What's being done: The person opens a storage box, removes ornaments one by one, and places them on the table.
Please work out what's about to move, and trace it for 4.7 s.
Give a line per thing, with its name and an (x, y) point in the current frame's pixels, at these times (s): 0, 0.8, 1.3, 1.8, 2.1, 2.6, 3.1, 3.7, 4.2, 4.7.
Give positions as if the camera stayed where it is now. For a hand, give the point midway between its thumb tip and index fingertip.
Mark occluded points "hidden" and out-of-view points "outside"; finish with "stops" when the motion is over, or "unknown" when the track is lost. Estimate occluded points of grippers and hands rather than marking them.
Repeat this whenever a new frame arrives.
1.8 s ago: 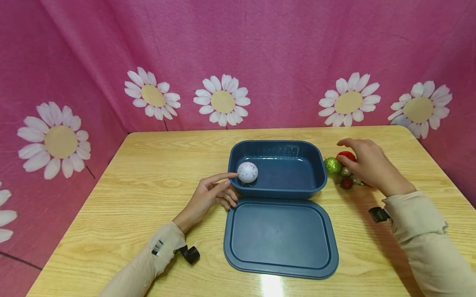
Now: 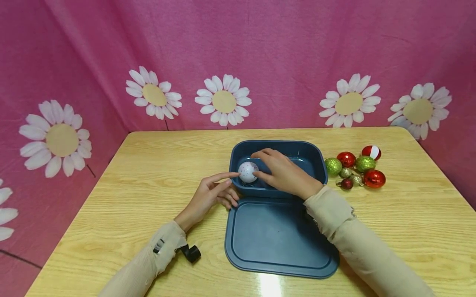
white speckled ball ornament: (248, 172) (248, 173) (248, 174) (251, 170) (256, 163) (266, 155) (281, 158) (297, 162) (310, 159) (339, 156)
right hand: (254, 165) (246, 171) (246, 172) (248, 168) (253, 163) (263, 154) (277, 158) (292, 162) (305, 159) (332, 154)

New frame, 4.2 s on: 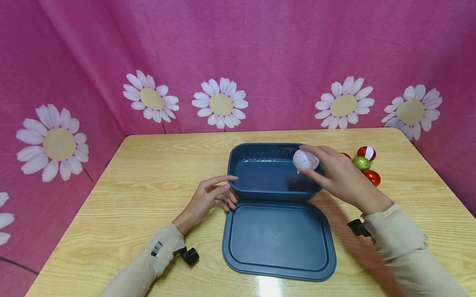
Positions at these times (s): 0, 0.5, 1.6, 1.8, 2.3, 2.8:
white speckled ball ornament: (306, 160) (334, 157) (361, 163) (365, 164) (363, 169) (360, 171)
right hand: (302, 160) (328, 155) (354, 160) (358, 162) stops

